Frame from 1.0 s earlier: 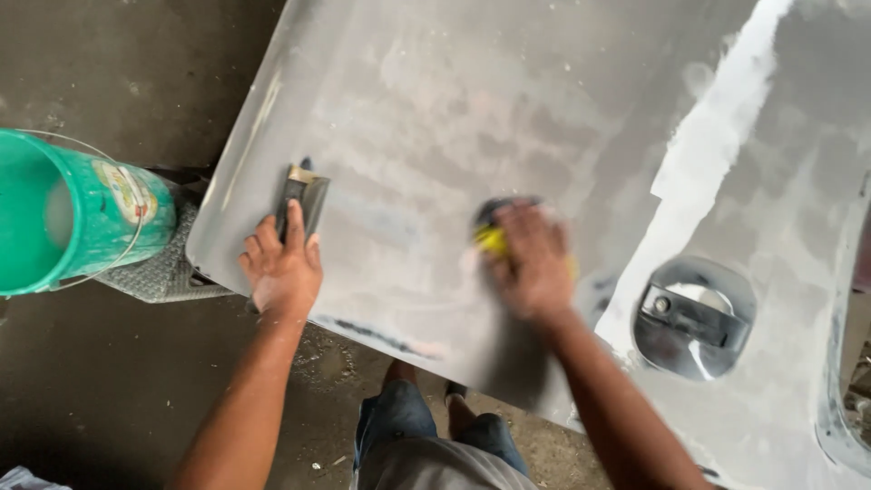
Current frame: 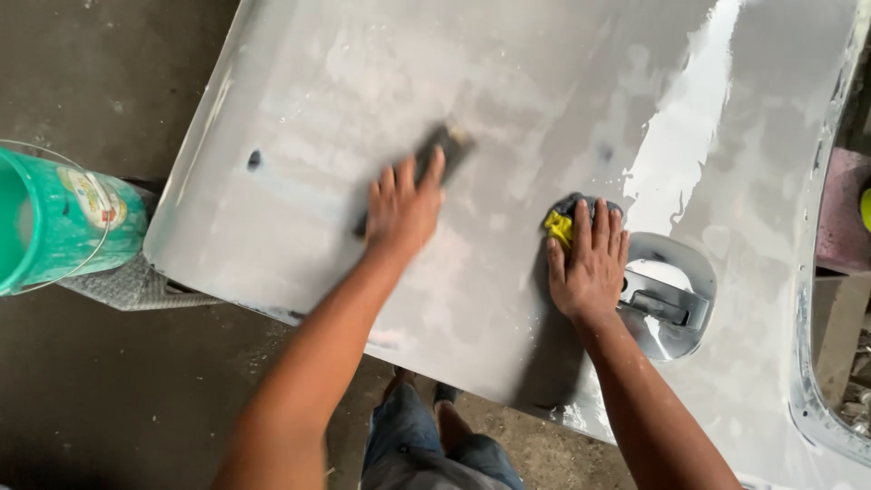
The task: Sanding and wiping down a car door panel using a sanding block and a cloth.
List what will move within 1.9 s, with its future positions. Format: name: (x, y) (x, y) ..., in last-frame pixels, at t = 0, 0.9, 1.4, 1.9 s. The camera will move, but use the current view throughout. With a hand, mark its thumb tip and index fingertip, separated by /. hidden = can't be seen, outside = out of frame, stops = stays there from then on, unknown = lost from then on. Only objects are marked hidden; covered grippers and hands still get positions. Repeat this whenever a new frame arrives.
dark sanding block: (415, 181) (445, 298) (489, 114) (485, 157)
gray and yellow cloth: (581, 226) (589, 213) stops
left hand: (440, 196)/(438, 151) (465, 323)/(472, 279) (511, 130)/(510, 81) (507, 180)/(518, 133)

